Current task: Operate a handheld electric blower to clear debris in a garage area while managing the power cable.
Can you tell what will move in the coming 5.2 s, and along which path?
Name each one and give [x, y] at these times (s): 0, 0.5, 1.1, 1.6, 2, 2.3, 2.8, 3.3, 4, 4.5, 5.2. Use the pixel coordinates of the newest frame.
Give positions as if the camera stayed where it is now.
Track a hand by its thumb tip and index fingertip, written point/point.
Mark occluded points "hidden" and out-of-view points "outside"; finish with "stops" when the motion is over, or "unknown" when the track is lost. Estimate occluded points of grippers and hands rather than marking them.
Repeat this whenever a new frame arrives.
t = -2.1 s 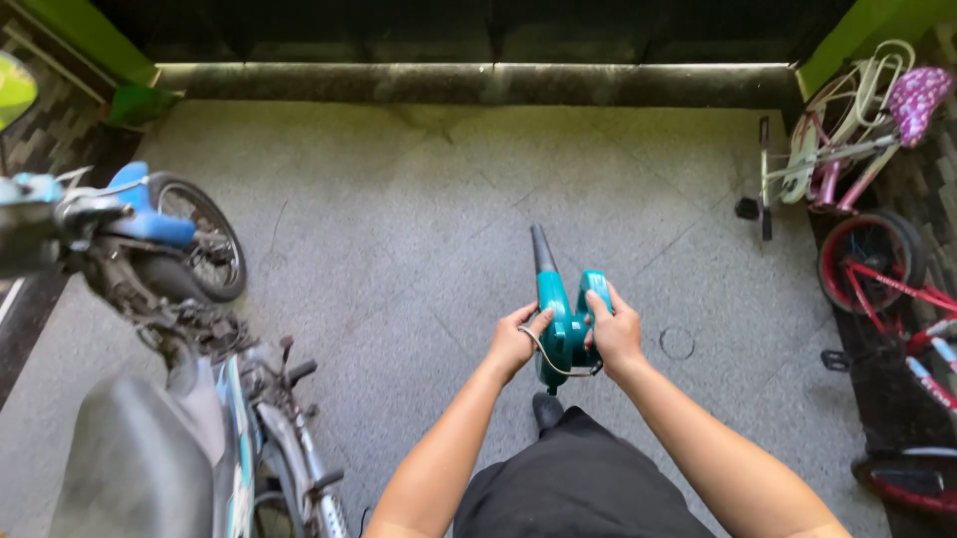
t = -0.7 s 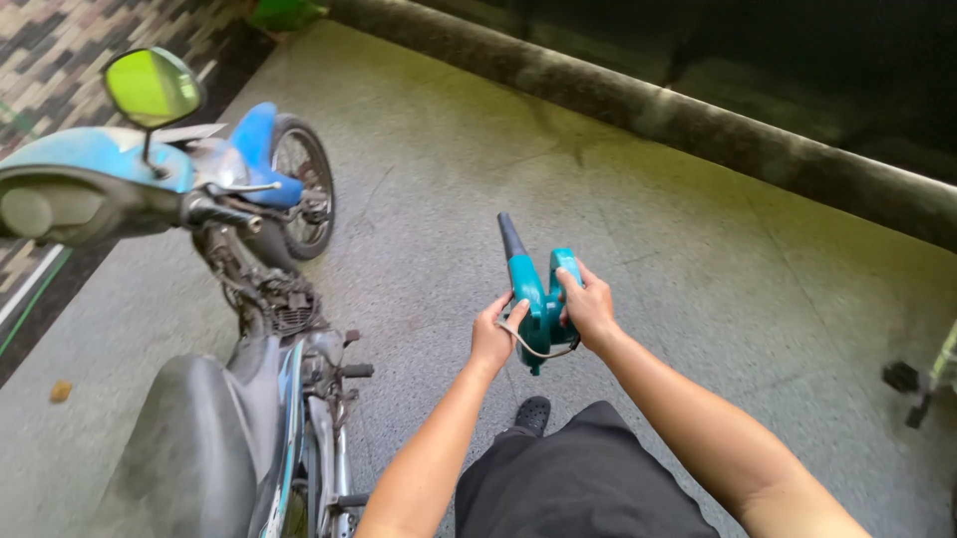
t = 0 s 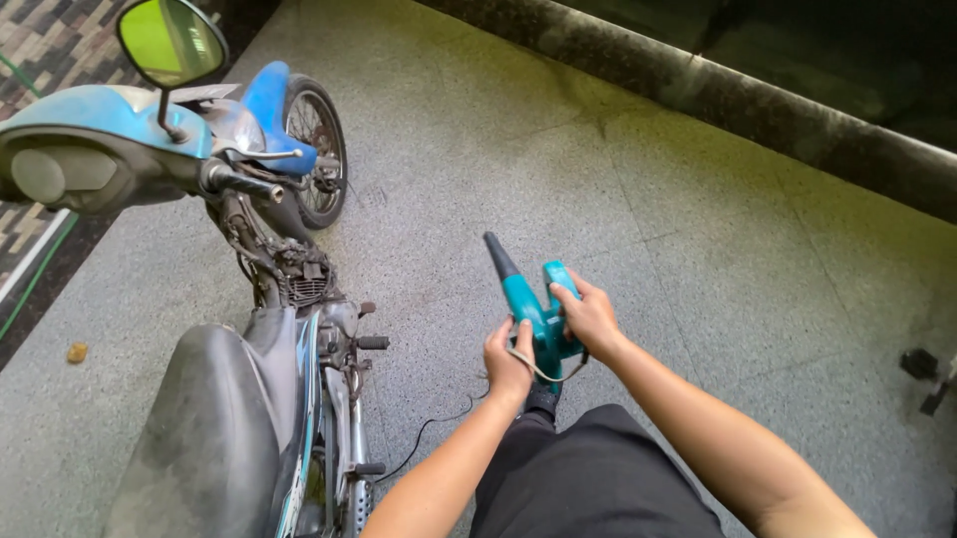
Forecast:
teal handheld electric blower: [534, 318] [566, 441] [464, 430] [422, 348] [462, 329] [559, 374] [728, 535] outside outside outside outside
black and white blower power cable: [535, 371] [568, 479] [462, 483] [426, 404] [454, 390] [531, 435] outside outside outside outside outside
left hand: [528, 324]/[510, 317] [552, 432]/[533, 432] [446, 422]/[446, 423] [408, 343]/[405, 337] [449, 324]/[445, 315] [548, 367]/[539, 348] [713, 535]/[702, 488] outside outside outside outside
right hand: [553, 288]/[557, 267] [573, 391]/[566, 374] [474, 390]/[474, 368] [440, 308]/[442, 293] [488, 295]/[496, 275] [602, 353]/[614, 330] outside/[812, 527] outside outside outside outside

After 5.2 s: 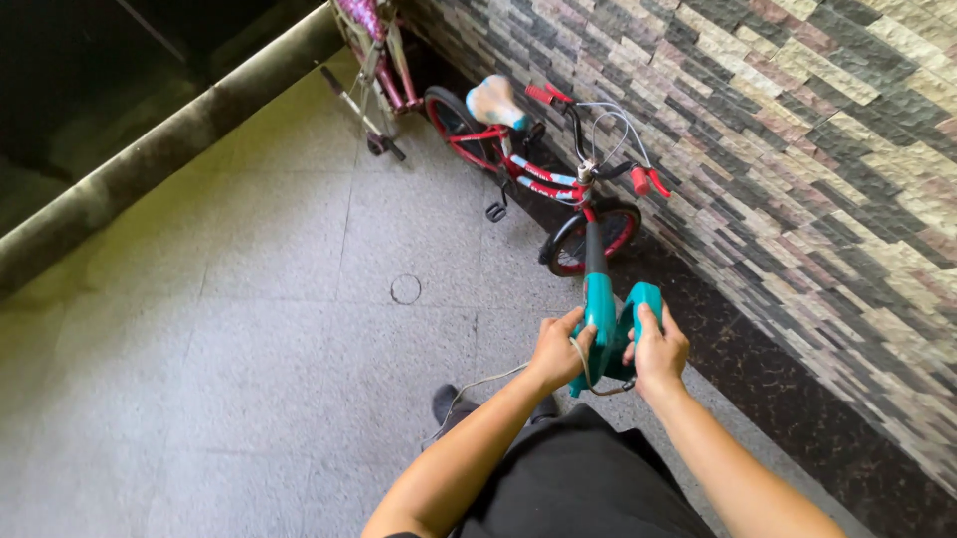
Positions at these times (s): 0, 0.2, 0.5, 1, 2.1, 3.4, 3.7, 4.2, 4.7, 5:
teal handheld electric blower: [607, 326] [619, 348] [609, 392] [565, 497] outside outside outside outside outside [292, 468]
black and white blower power cable: [585, 371] [600, 394] [592, 441] outside outside outside outside outside outside [311, 517]
left hand: [593, 332]/[585, 310] [607, 357]/[601, 342] [595, 402]/[588, 382] [546, 495]/[547, 479] outside/[634, 535] outside outside outside outside [280, 487]/[276, 470]
right hand: [642, 306]/[648, 292] [652, 327]/[656, 312] [643, 364]/[645, 347] [600, 465]/[597, 459] [685, 524]/[686, 499] outside/[465, 516] outside/[415, 516] outside [264, 513]/[272, 485] [289, 434]/[299, 410]

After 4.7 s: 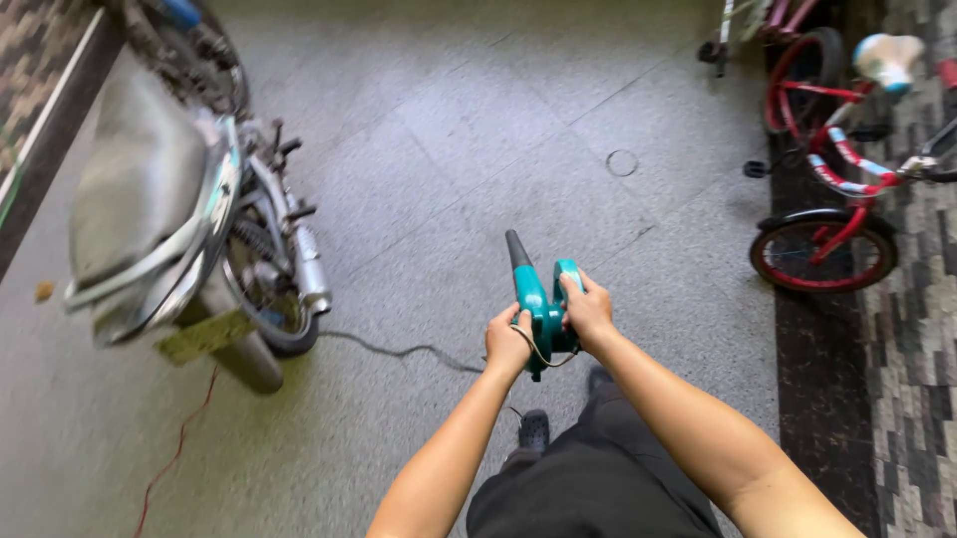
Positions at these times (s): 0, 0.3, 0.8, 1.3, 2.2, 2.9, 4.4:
teal handheld electric blower: [541, 309] [585, 263] [661, 186] [715, 149] [831, 126] [895, 75] outside
black and white blower power cable: [538, 353] [578, 306] [655, 233] [705, 192] [809, 153] [875, 105] [643, 21]
left hand: [527, 312]/[518, 303] [572, 269]/[562, 258] [649, 194]/[636, 183] [706, 154]/[694, 146] [819, 122]/[813, 117] [885, 73]/[871, 68] outside
right hand: [563, 276]/[564, 264] [612, 234]/[613, 225] [691, 155]/[686, 152] [748, 121]/[746, 119] [873, 105]/[863, 113] [939, 46]/[926, 52] outside

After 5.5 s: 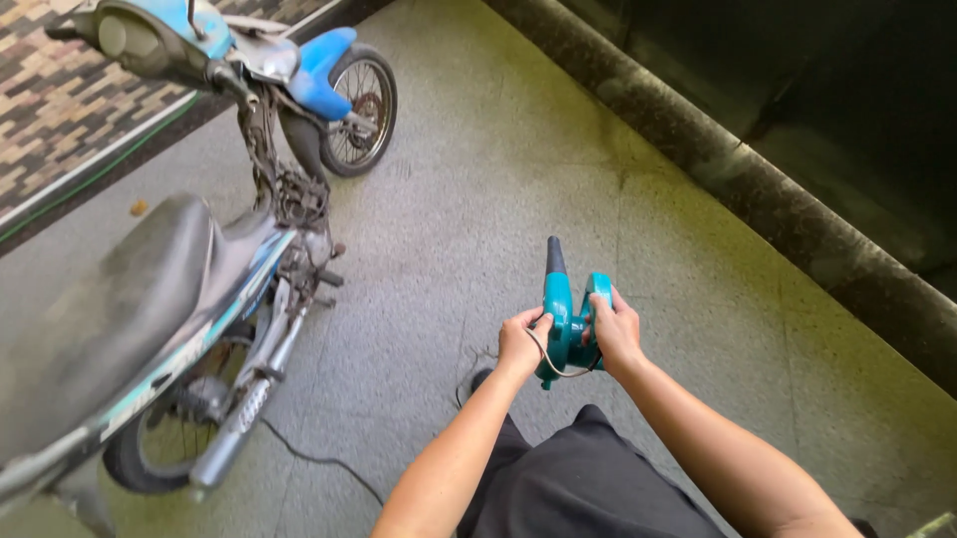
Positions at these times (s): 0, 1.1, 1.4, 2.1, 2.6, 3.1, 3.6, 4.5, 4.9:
teal handheld electric blower: [568, 318] [477, 118] [471, 74] [539, 133] [563, 199] [590, 276] [618, 370] outside outside
black and white blower power cable: [547, 360] [462, 153] [454, 109] [505, 152] [524, 206] [546, 274] [570, 349] outside outside
left hand: [550, 315]/[543, 308] [462, 117]/[461, 117] [455, 74]/[455, 75] [527, 131]/[532, 133] [551, 192]/[561, 193] [578, 267]/[590, 265] [610, 353]/[624, 354] outside outside
right hand: [593, 297]/[595, 283] [494, 93]/[502, 88] [488, 52]/[499, 48] [562, 118]/[577, 122] [591, 199]/[607, 208] [620, 285]/[640, 298] [648, 397]/[662, 410] outside outside

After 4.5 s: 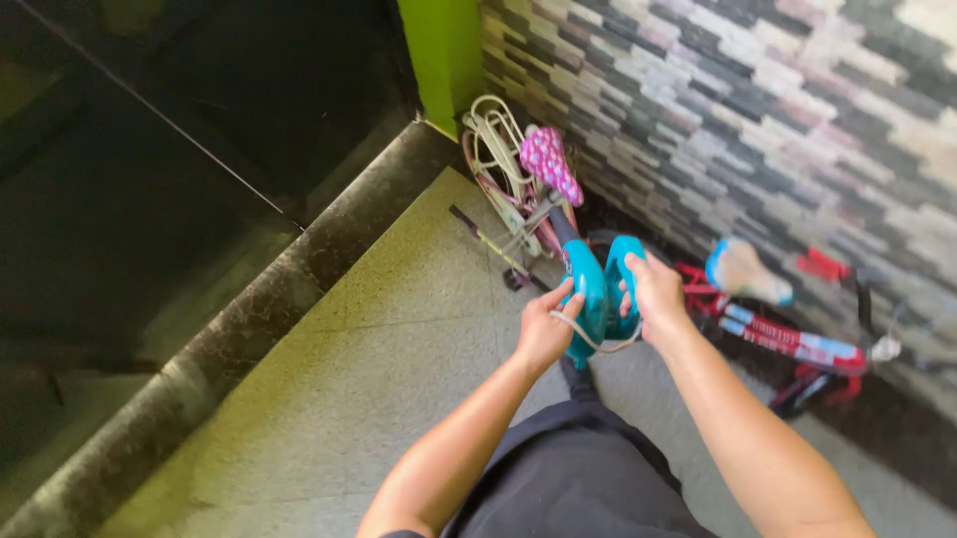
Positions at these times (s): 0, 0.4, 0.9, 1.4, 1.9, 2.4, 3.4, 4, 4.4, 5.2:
teal handheld electric blower: [597, 290] [615, 227] [587, 248] [561, 258] [518, 229] [474, 207] [460, 282] [549, 417] outside outside
black and white blower power cable: [585, 336] [619, 272] [604, 292] [576, 303] [531, 266] [501, 237] [548, 421] outside outside outside
left hand: [581, 298]/[570, 280] [606, 237]/[589, 224] [584, 259]/[565, 249] [554, 272]/[537, 260] [511, 236]/[497, 232] [468, 217]/[456, 219] [574, 520]/[573, 519] outside outside outside
right hand: [629, 255]/[623, 245] [633, 182]/[627, 173] [601, 203]/[597, 195] [572, 220]/[568, 213] [523, 190]/[523, 186] [469, 173]/[469, 177] [435, 244]/[447, 251] [525, 378]/[529, 376] [592, 509]/[593, 505] outside

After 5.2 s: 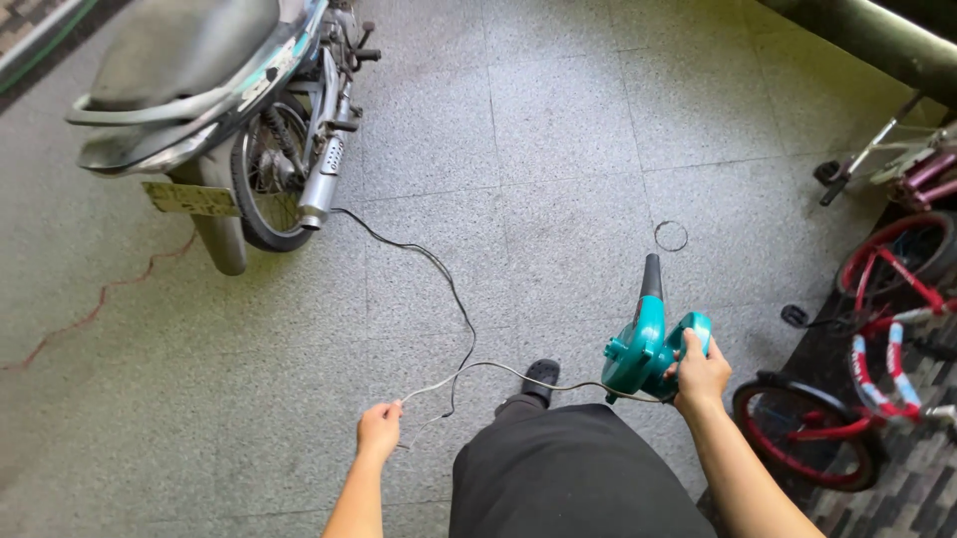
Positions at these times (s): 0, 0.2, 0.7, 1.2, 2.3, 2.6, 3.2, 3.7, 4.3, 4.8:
teal handheld electric blower: [649, 345] [601, 388] [540, 464] [557, 503] outside outside outside outside outside outside
black and white blower power cable: [449, 381] [406, 407] [323, 470] outside outside outside outside outside outside outside
blue power strip: hidden hidden hidden hidden [348, 235] [348, 235] [348, 235] [348, 235] [309, 425] [248, 432]
left hand: [398, 400]/[399, 412] [359, 427]/[357, 437] [268, 494]/[269, 501] outside outside outside outside outside outside outside
right hand: [688, 329]/[683, 330] [642, 375]/[637, 375] [577, 452]/[577, 447] [595, 490]/[591, 493] outside outside outside outside outside outside

